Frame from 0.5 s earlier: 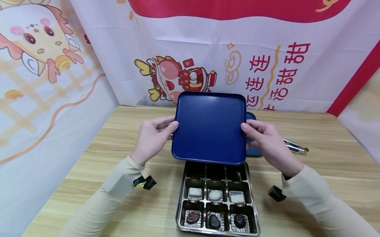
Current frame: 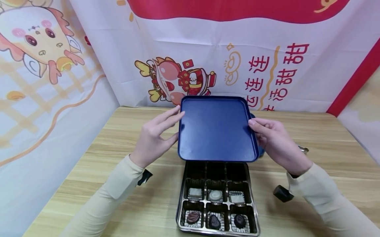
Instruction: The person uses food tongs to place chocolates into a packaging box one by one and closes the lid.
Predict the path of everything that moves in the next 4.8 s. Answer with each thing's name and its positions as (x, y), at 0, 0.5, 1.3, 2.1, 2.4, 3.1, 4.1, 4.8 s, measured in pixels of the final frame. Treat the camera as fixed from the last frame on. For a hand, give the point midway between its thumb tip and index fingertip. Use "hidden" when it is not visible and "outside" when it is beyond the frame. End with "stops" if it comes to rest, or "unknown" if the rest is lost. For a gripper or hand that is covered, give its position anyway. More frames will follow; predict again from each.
dark blue square tin lid: (217, 128) (217, 129) (216, 125) (218, 125) (215, 141) (216, 170) (217, 190) (219, 190)
left hand: (179, 123) (176, 124) (176, 122) (181, 125) (183, 122) (190, 143) (190, 161) (190, 157)
right hand: (243, 124) (241, 119) (242, 124) (248, 117) (243, 120) (234, 146) (234, 162) (235, 164)

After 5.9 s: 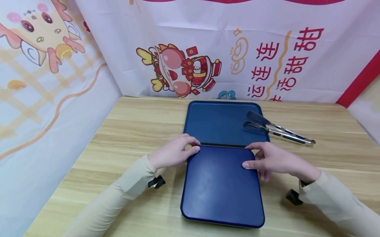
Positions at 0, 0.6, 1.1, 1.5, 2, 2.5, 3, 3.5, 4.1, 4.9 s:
left hand: (197, 147) (193, 145) (194, 146) (195, 146) (194, 144) (201, 173) (200, 165) (198, 180) (197, 172) (198, 159)
right hand: (241, 156) (242, 155) (242, 155) (243, 157) (240, 156) (236, 180) (232, 189) (232, 187) (234, 177) (239, 161)

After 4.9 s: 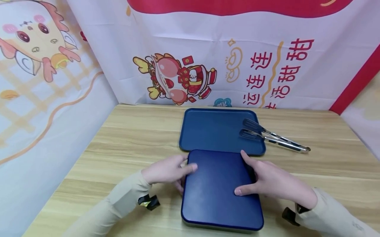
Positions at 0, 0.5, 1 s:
left hand: (194, 167) (190, 159) unknown

